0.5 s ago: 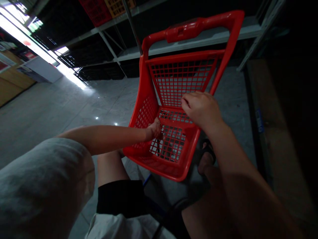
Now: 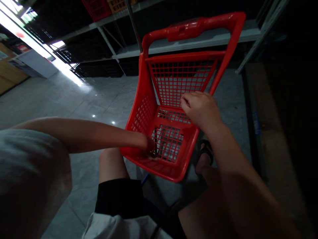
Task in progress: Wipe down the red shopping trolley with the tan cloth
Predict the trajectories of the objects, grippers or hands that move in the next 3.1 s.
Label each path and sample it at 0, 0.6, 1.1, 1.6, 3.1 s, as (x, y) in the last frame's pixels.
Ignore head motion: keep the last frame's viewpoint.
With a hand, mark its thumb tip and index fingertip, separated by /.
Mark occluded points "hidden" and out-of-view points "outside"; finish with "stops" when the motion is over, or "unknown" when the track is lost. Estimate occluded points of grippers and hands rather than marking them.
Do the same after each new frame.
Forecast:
red shopping trolley: (173, 110) (153, 111) (154, 113) (154, 113) (137, 116)
tan cloth: (148, 139) (125, 162) (160, 162) (169, 181) (159, 119)
right hand: (183, 99)/(181, 104) (138, 155)/(138, 157) (167, 150)/(170, 150) (194, 156)/(197, 157) (146, 133)/(150, 123)

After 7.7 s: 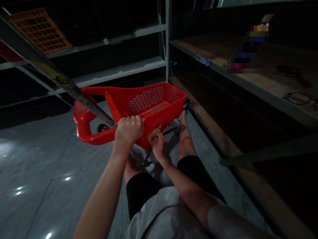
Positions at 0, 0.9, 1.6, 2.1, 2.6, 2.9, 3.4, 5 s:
red shopping trolley: (139, 114) (137, 113) (133, 116) (131, 118) (134, 117) (135, 119) (133, 117) (124, 110)
tan cloth: (154, 135) (133, 121) (146, 117) (150, 117) (161, 113) (145, 134) (158, 130) (139, 113)
left hand: (142, 120)/(137, 123) (112, 128)/(114, 123) (102, 127)/(96, 126) (103, 126)/(95, 130) (109, 120)/(101, 123) (109, 122)/(100, 125) (111, 123)/(104, 125) (123, 119)/(125, 129)
right hand: (152, 136)/(154, 135) (133, 133)/(130, 122) (153, 119)/(146, 114) (156, 118)/(150, 116) (162, 120)/(159, 110) (150, 133)/(144, 131) (157, 135)/(154, 130) (142, 117)/(140, 108)

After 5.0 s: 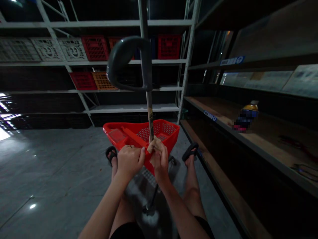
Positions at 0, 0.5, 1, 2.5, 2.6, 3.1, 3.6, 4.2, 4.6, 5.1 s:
red shopping trolley: (145, 141) (139, 140) (141, 147) (150, 152) (148, 152) (149, 152) (154, 147) (157, 152) (154, 155) (155, 146)
tan cloth: (155, 145) (163, 108) hidden (190, 147) (191, 156) (176, 151) (160, 152) (181, 147) (185, 153) (172, 145)
left hand: (143, 148)/(140, 157) (158, 148)/(156, 154) (175, 156)/(178, 151) (143, 148)/(140, 153) (142, 148)/(139, 153) (134, 150)/(133, 154) (136, 155)/(134, 162) (141, 153)/(139, 161) (141, 156)/(138, 166) (149, 151)/(146, 158)
right hand: (156, 150)/(156, 142) (169, 107)/(165, 100) unknown

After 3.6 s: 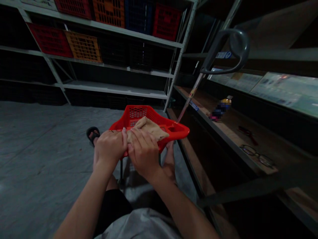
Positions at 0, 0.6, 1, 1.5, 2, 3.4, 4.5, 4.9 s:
red shopping trolley: (142, 126) (144, 130) (142, 133) (143, 125) (148, 125) (146, 126) (146, 130) (145, 130)
tan cloth: (148, 129) (167, 127) (170, 132) (159, 125) (177, 120) (175, 116) (175, 123) (155, 125)
left hand: (124, 131)/(121, 139) (129, 130)/(126, 138) (129, 132)/(125, 142) (137, 128)/(133, 136) (138, 129)/(134, 137) (137, 132)/(133, 139) (139, 132)/(135, 139) (148, 136)/(142, 141)
right hand: (133, 144)/(130, 131) (158, 132)/(154, 126) (164, 143)/(160, 132) (146, 138)/(142, 128) (173, 125)/(169, 120) (177, 109)/(176, 102) (182, 131)/(175, 122) (155, 138)/(146, 133)

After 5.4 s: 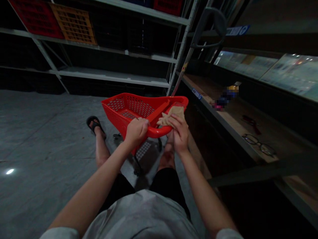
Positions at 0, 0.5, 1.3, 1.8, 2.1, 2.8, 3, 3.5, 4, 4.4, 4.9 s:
red shopping trolley: (142, 118) (138, 120) (144, 120) (144, 120) (145, 120) (147, 121) (148, 121) (148, 121) (147, 119) stops
tan cloth: (171, 116) (179, 119) (176, 117) (166, 134) (180, 118) (165, 140) (161, 145) (157, 147) (153, 129) (171, 125) (142, 129)
left hand: (146, 121)/(148, 127) (167, 122)/(165, 127) (150, 126)/(146, 127) (150, 126)/(146, 127) (151, 126)/(146, 127) (151, 126)/(146, 128) (151, 126)/(146, 127) (152, 126)/(145, 128) (128, 129)/(124, 131) (129, 130)/(125, 132) (131, 129)/(127, 130)
right hand: (175, 127)/(168, 120) (179, 128)/(172, 121) (175, 123)/(170, 117) (166, 138)/(163, 137) (175, 121)/(173, 118) (164, 142)/(162, 141) (162, 146)/(159, 146) (156, 150)/(155, 148) (148, 133)/(146, 130) (169, 126)/(169, 123) (139, 132)/(138, 129)

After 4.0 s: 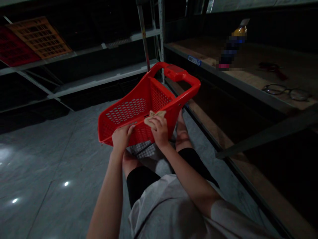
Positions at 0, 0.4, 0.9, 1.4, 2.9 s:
tan cloth: (155, 118) (172, 107) (145, 122) (148, 124) (159, 115)
left hand: (132, 127)/(130, 129) (133, 127)/(131, 130) (134, 125)/(132, 128) (138, 124)/(135, 128) (131, 131)/(128, 129)
right hand: (152, 124)/(148, 121) (171, 109)/(169, 106) (143, 126)/(141, 123) (146, 126)/(145, 125) (159, 119)/(159, 113)

